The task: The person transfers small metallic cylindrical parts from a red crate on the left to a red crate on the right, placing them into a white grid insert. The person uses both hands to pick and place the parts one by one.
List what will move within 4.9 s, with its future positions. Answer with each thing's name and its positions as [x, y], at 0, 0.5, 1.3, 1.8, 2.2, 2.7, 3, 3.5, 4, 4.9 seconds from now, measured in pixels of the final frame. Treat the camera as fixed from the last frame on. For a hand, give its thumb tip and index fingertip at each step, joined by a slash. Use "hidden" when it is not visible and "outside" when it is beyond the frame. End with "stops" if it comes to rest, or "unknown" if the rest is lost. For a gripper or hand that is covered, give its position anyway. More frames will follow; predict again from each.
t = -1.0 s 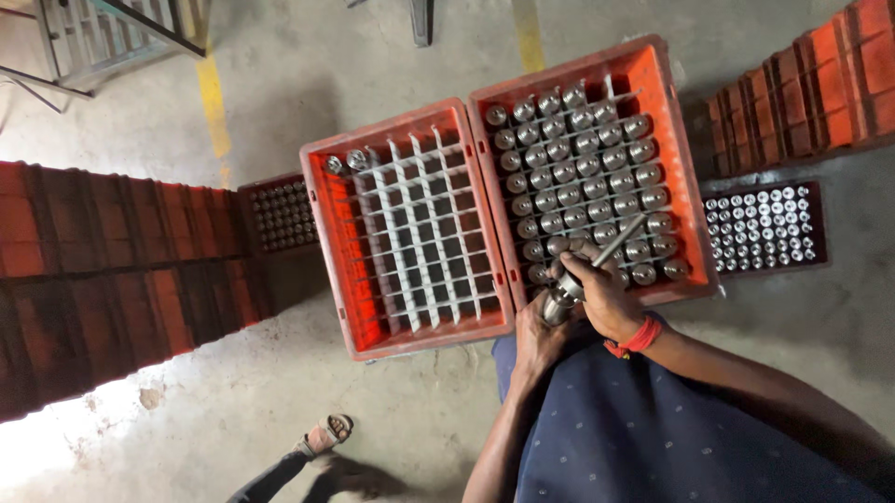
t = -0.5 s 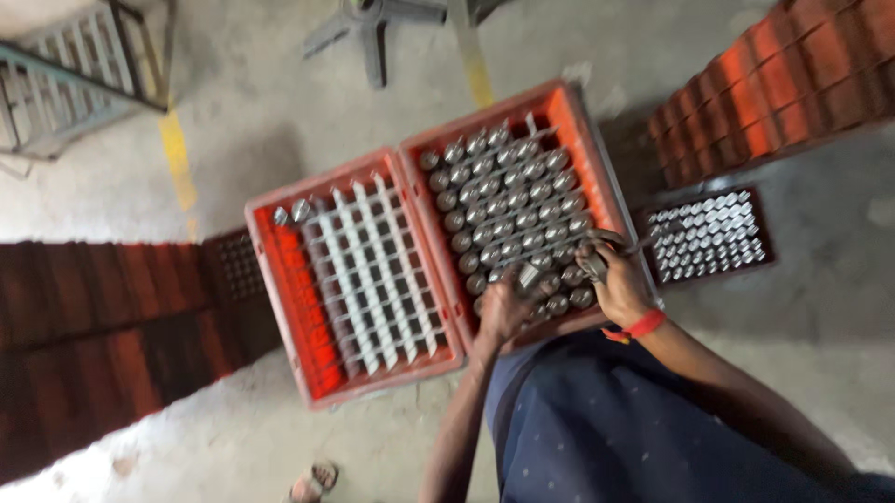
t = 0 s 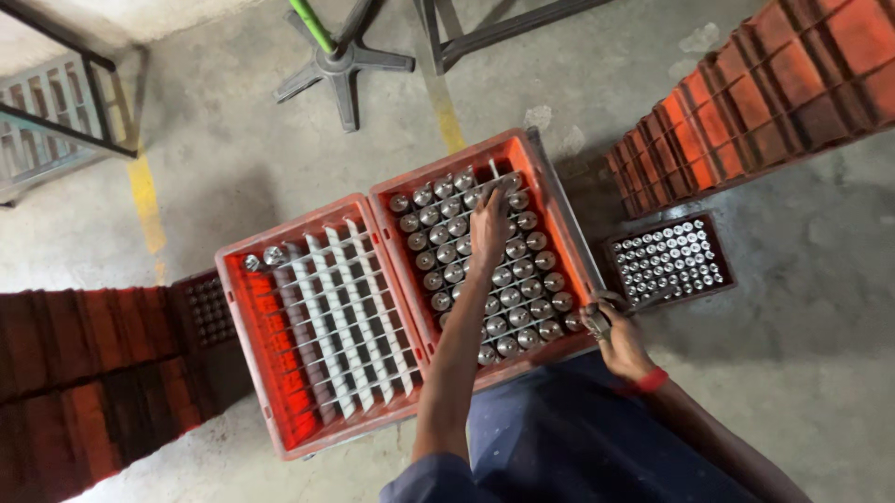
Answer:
metal ring gauge with rod handle: [606, 316] [606, 343] [522, 331] [548, 316] [605, 306] [601, 335] [596, 356] [571, 346] [520, 347] [630, 323]
shiny metal cylindrical part: [275, 256] [283, 258] [476, 361] [523, 346] [484, 180] [486, 172] stops
shiny metal cylindrical part: [252, 261] [252, 261] [252, 261] [252, 261] [252, 261] [252, 261] [264, 262] [287, 334] [507, 374] [485, 165]
left hand: [506, 202]/[508, 178] [305, 258]/[274, 251] [496, 363]/[486, 352] [541, 358]/[519, 334] [483, 196]/[476, 165] [329, 261]/[308, 255] [281, 262]/[241, 250] [332, 313]/[314, 311] [525, 378]/[513, 365] [487, 174]/[485, 140]
right hand: [600, 298]/[591, 295] [603, 323]/[597, 318] [508, 319]/[503, 313] [534, 299]/[531, 295] [604, 287]/[598, 281] [595, 316]/[588, 308] [587, 334]/[581, 328] [562, 327]/[557, 322] [499, 335]/[494, 334] [634, 303]/[629, 296]

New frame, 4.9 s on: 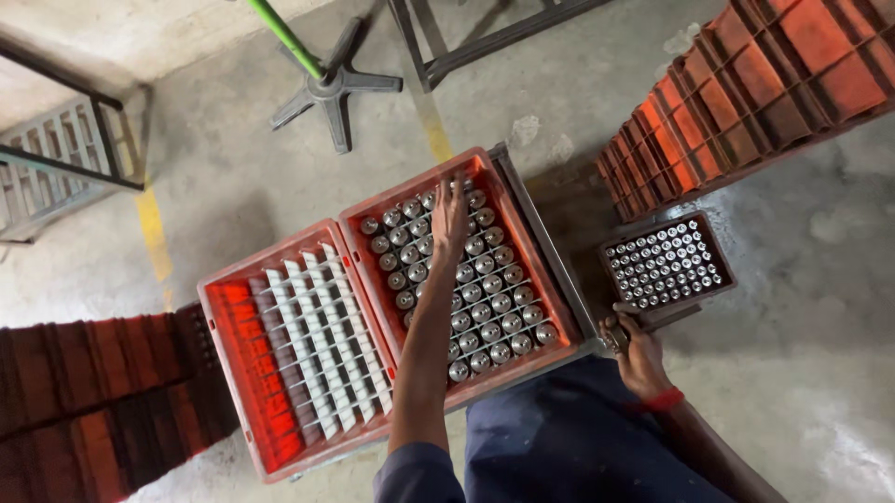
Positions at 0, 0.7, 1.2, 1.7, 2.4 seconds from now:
red crate of metal parts: [459, 277] [459, 277] [469, 276] [543, 321] [557, 339]
metal ring gauge with rod handle: [620, 333] [540, 419] [488, 361] [613, 305] [628, 311]
shiny metal cylindrical part: [460, 183] [481, 180] hidden hidden hidden
left hand: [464, 192]/[459, 158] [471, 382]/[456, 368] [448, 379]/[454, 360] [500, 379]/[467, 351] [430, 393]/[436, 397]
right hand: [622, 312]/[617, 305] [520, 396]/[515, 414] [464, 345]/[475, 348] [598, 326]/[608, 308] [623, 334]/[653, 335]

